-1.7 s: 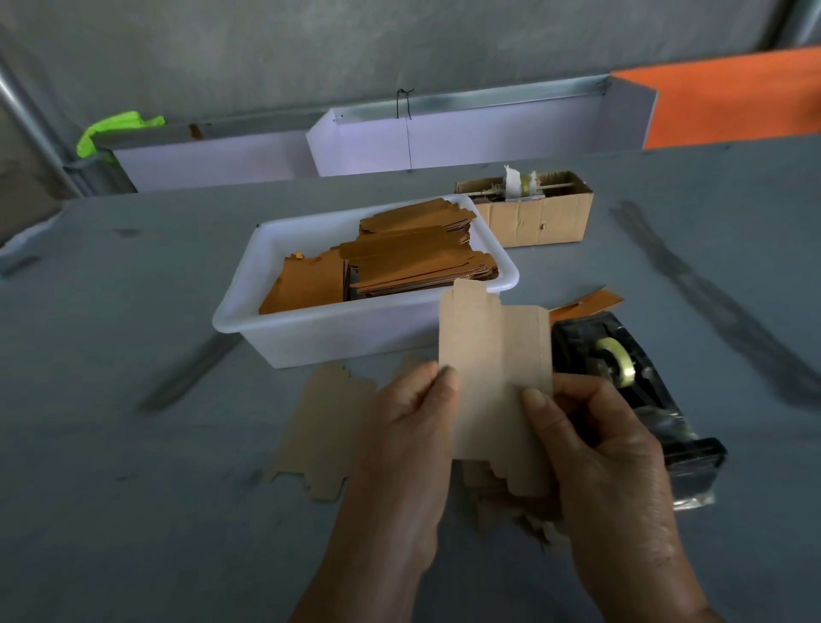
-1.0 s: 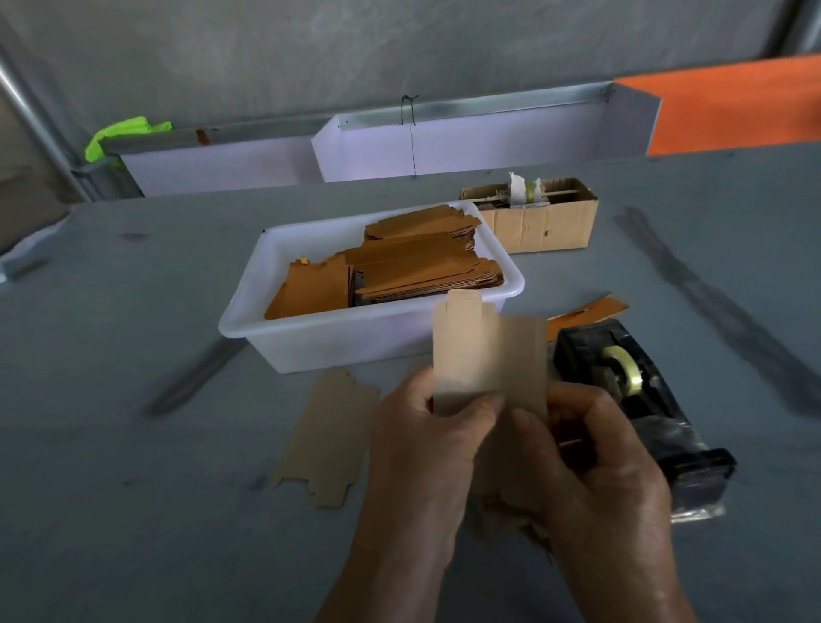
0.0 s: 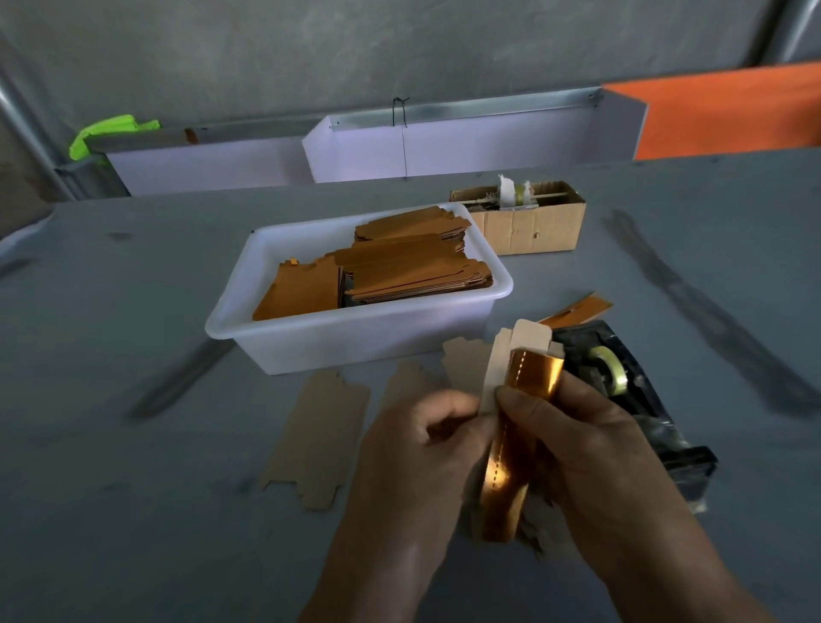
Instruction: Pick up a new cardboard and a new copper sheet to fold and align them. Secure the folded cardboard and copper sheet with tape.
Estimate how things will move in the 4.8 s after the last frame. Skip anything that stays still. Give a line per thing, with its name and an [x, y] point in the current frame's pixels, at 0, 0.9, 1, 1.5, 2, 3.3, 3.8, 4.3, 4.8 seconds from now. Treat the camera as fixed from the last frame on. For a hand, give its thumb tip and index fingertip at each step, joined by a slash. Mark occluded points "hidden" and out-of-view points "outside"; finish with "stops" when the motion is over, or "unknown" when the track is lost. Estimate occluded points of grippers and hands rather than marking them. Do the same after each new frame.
copper-faced cardboard box blank: [516, 430] [522, 428] [514, 433] [492, 459] [502, 475] [672, 496] [692, 500] [679, 488] [617, 505]
left hand: [500, 402]/[520, 408] [510, 475]/[523, 425] [475, 441]/[500, 414] [492, 473]/[489, 471] [500, 448]/[504, 469] [661, 461]/[654, 480] [672, 449]/[672, 464] [662, 448]/[663, 465] [605, 441]/[607, 452]
right hand: [504, 404]/[483, 379] [493, 399]/[480, 419] [497, 395]/[486, 426] [488, 403]/[494, 448] [648, 417]/[638, 433] [678, 470]/[679, 495] [676, 482]/[680, 508] [717, 479]/[730, 492] [724, 557]/[639, 493]

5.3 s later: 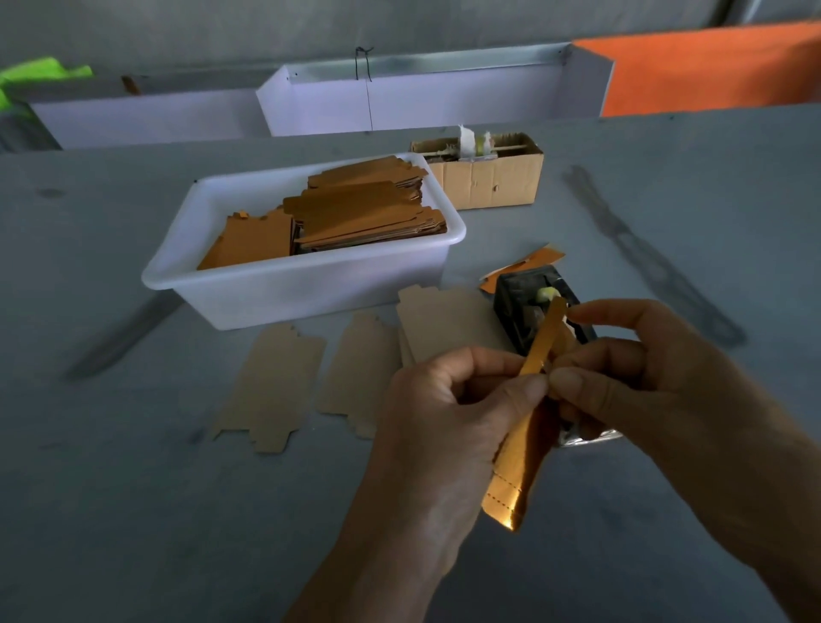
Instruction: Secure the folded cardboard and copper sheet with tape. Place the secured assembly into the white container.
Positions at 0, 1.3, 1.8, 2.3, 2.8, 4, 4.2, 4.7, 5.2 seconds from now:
copper-faced cardboard box blank: [531, 414] [534, 355] [518, 398] [536, 229] [526, 268] [537, 251] stops
copper-faced cardboard box blank: [358, 371] [358, 371] [358, 371] [358, 371] [358, 371] [358, 371] [358, 371] [356, 333] [462, 329]
flat cardboard box blank: [272, 385] [272, 385] [272, 385] [272, 385] [272, 385] [304, 415] [308, 410] [315, 401] [365, 431]
left hand: [555, 377]/[552, 365] [529, 380]/[537, 387] [503, 356]/[513, 371] [487, 369]/[471, 335] [498, 485]/[460, 413] [329, 413]/[306, 384] [344, 399]/[295, 368] [342, 374]/[341, 334] [397, 404]/[356, 375]
right hand: [567, 395]/[560, 313] [511, 388]/[550, 345] [523, 372]/[495, 340] [547, 217]/[557, 204] [554, 270]/[561, 272] [443, 411]/[429, 389] [429, 421]/[424, 406] [433, 383]/[430, 360] [485, 374]/[486, 372]

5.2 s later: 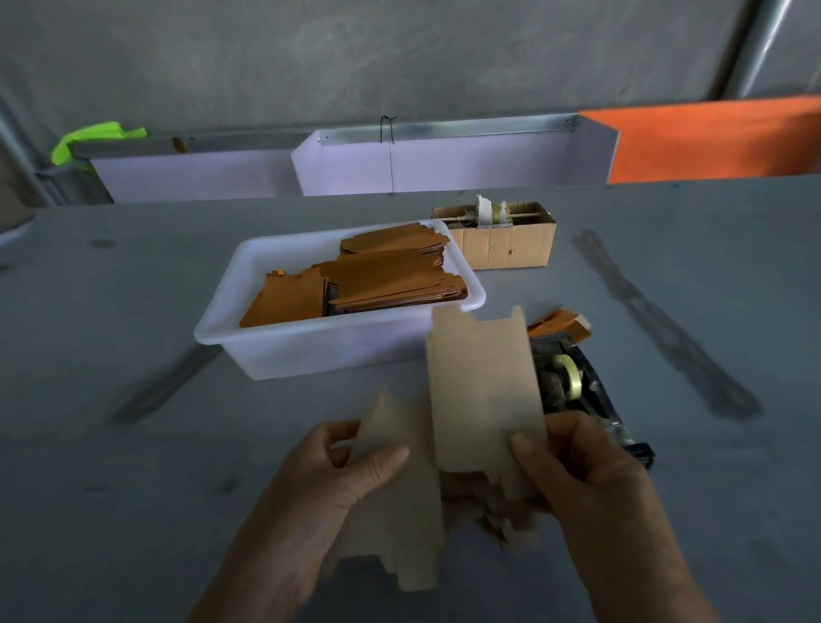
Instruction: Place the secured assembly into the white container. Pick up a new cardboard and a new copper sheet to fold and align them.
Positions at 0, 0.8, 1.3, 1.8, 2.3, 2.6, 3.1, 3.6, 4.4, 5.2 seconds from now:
copper-faced cardboard box blank: [485, 398] [483, 435] [481, 436] [482, 434] [474, 417] [484, 430] [522, 477] [511, 455] [512, 440] [447, 429]
flat cardboard box blank: [391, 491] [417, 590] stops
left hand: [422, 466]/[382, 434] [496, 452]/[488, 422] [503, 441]/[488, 412] [486, 431]/[480, 418] [492, 429]/[505, 455] [495, 405]/[511, 452] [514, 440]/[523, 452] [508, 441]/[513, 424] [506, 470]/[516, 449] [429, 427]/[446, 386]
right hand: [505, 440]/[506, 439] [522, 476]/[506, 461] [524, 468]/[504, 455] [512, 456]/[511, 453] [479, 444]/[478, 409] [487, 472]/[491, 416] [523, 445]/[492, 426] [557, 464]/[518, 385] [555, 445]/[526, 399] [492, 434]/[486, 429]

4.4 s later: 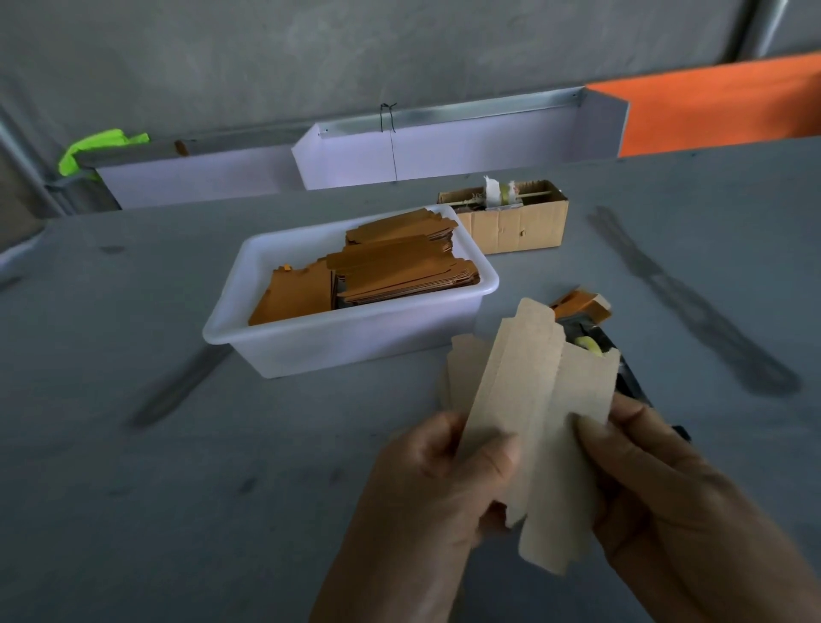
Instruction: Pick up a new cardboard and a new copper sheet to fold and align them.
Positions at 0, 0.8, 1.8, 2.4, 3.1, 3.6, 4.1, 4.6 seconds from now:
copper-faced cardboard box blank: [541, 430] [466, 424] [479, 405] [484, 405] [523, 405] [486, 376] [501, 398] [541, 439]
left hand: [535, 461]/[543, 438] [449, 419]/[465, 375] [483, 384]/[487, 370] [473, 382]/[477, 386] [495, 364]/[510, 352] [526, 421]/[469, 322] [486, 410]/[476, 382] [543, 457]/[536, 419]
right hand: [585, 432]/[551, 385] [518, 424]/[510, 418] [515, 412]/[525, 389] [492, 406]/[496, 380] [512, 387]/[471, 411] [534, 442]/[476, 382] [563, 449]/[499, 381] [534, 416]/[526, 350]

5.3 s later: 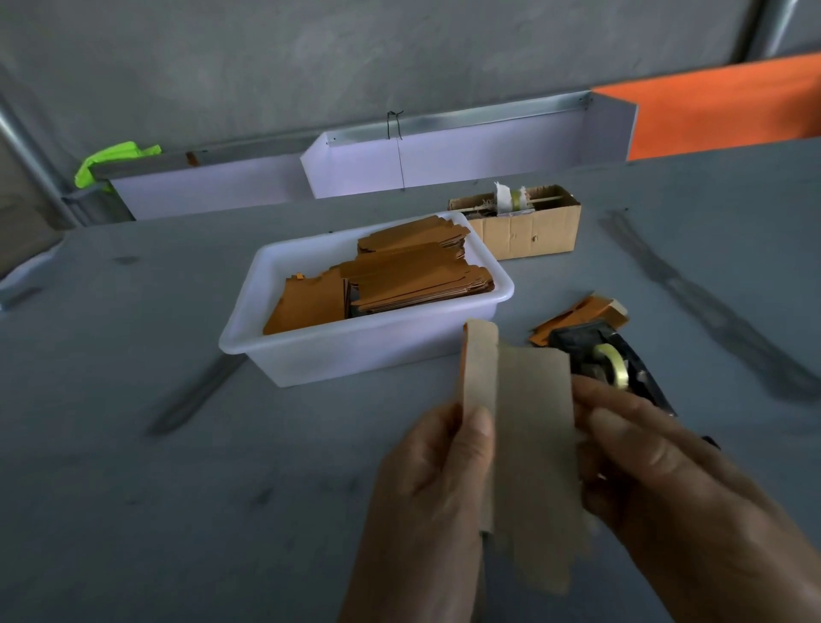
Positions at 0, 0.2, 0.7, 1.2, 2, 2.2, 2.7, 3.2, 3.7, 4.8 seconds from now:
copper-faced cardboard box blank: [523, 450] [526, 444] [515, 430] [525, 434] [529, 462] [529, 462] [523, 462] [511, 442] [489, 423] [527, 456]
left hand: [515, 416]/[520, 398] [537, 439]/[523, 401] [516, 418]/[521, 408] [554, 446]/[571, 460] [548, 466]/[543, 428] [542, 471]/[549, 442] [558, 509]/[536, 452] [520, 454]/[506, 428] [504, 442]/[491, 461] [485, 464]/[484, 445]
right hand: [646, 480]/[548, 378] [574, 491]/[542, 401] [564, 489]/[505, 392] [524, 451]/[511, 430] [521, 446]/[535, 430] [551, 443]/[530, 425] [529, 450]/[507, 415] [572, 495]/[503, 420] [528, 436]/[483, 380] [519, 462]/[497, 445]

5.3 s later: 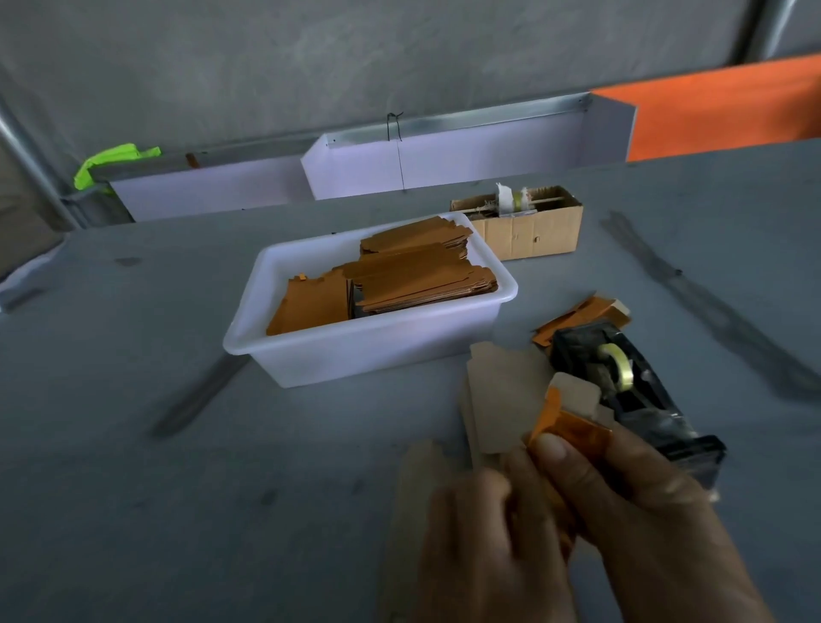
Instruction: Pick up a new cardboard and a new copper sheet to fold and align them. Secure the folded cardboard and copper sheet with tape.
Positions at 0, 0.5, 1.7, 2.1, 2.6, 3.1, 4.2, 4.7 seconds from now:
copper-faced cardboard box blank: [561, 469] [565, 511] [669, 468] [666, 454] [662, 436] [696, 461] [642, 484] [650, 486]
left hand: [484, 453]/[486, 469] [601, 539]/[560, 515] [646, 460]/[677, 478] [644, 441]/[662, 463] [654, 437]/[662, 441] [667, 437]/[675, 450] [630, 449]/[648, 445] [642, 464]/[671, 461]
right hand: [517, 460]/[510, 463] [531, 448]/[530, 452] [672, 437]/[661, 454] [703, 423]/[666, 441] [695, 462]/[693, 478] [682, 470]/[690, 487] [685, 493]/[650, 387] [664, 485]/[665, 372]

